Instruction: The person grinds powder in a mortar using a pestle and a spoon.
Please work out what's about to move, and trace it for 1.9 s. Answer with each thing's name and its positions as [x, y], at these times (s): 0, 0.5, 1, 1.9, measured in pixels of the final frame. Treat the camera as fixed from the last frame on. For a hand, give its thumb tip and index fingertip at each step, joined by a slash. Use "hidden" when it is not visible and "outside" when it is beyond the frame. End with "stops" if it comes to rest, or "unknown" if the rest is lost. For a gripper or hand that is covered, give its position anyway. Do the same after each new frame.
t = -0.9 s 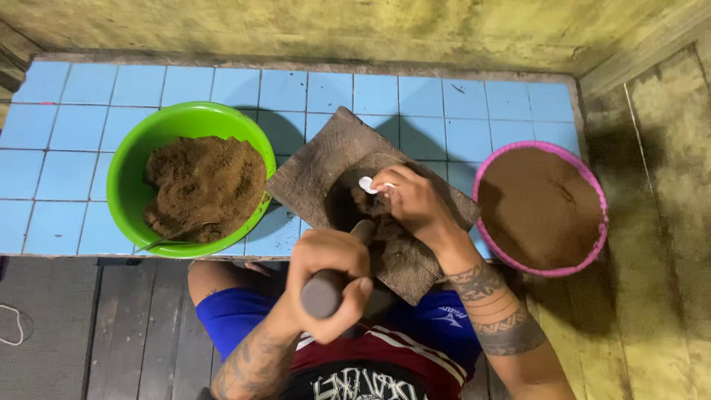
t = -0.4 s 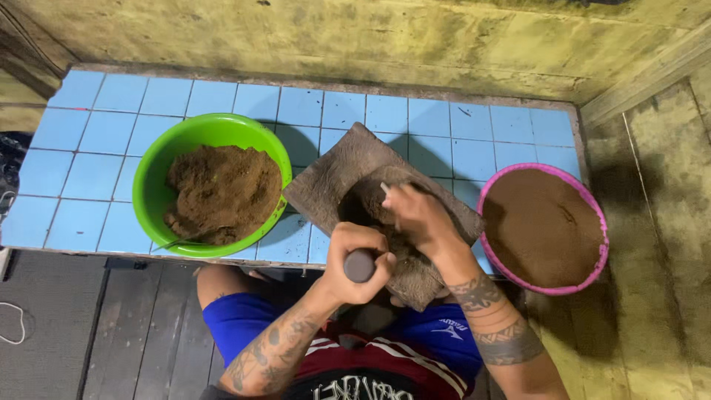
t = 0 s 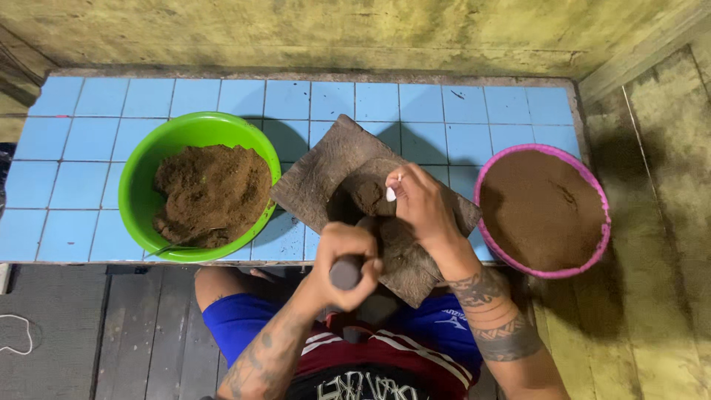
dark wooden pestle: [353, 253] [341, 283] [358, 268] [357, 256]
small white spoon: [393, 189] [382, 190] [378, 204] [379, 188]
left hand: [381, 263]/[362, 278] [375, 279]/[351, 308] [391, 266]/[370, 284] [384, 267]/[364, 276]
right hand: [388, 180]/[388, 189] [386, 181]/[380, 192] [370, 203]/[366, 212] [387, 187]/[380, 189]

